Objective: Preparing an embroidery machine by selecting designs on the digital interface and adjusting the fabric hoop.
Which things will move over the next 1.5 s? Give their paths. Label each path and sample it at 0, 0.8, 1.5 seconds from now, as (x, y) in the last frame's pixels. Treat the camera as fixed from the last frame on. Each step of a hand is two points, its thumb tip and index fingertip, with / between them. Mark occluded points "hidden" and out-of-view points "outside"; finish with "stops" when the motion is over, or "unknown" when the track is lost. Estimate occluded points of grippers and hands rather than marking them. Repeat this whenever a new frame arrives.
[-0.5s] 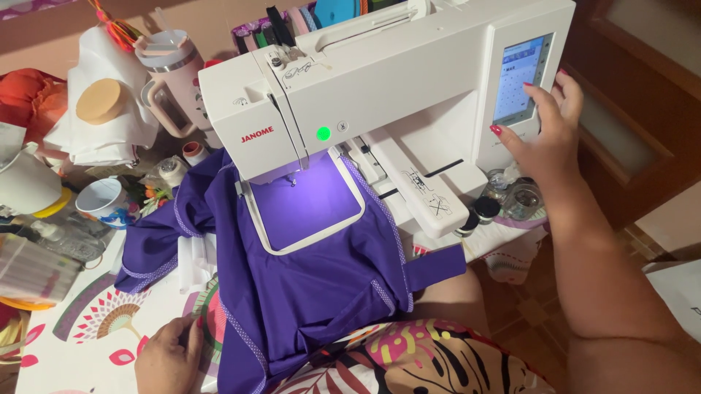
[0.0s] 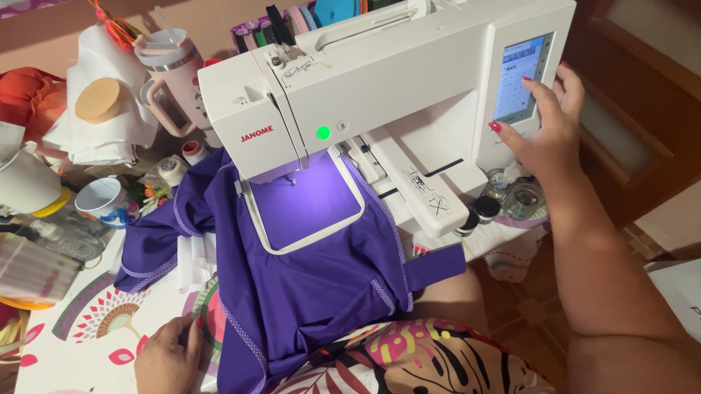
right hand: (499, 125)/(521, 89) (505, 120)/(530, 82) (493, 139)/(513, 103)

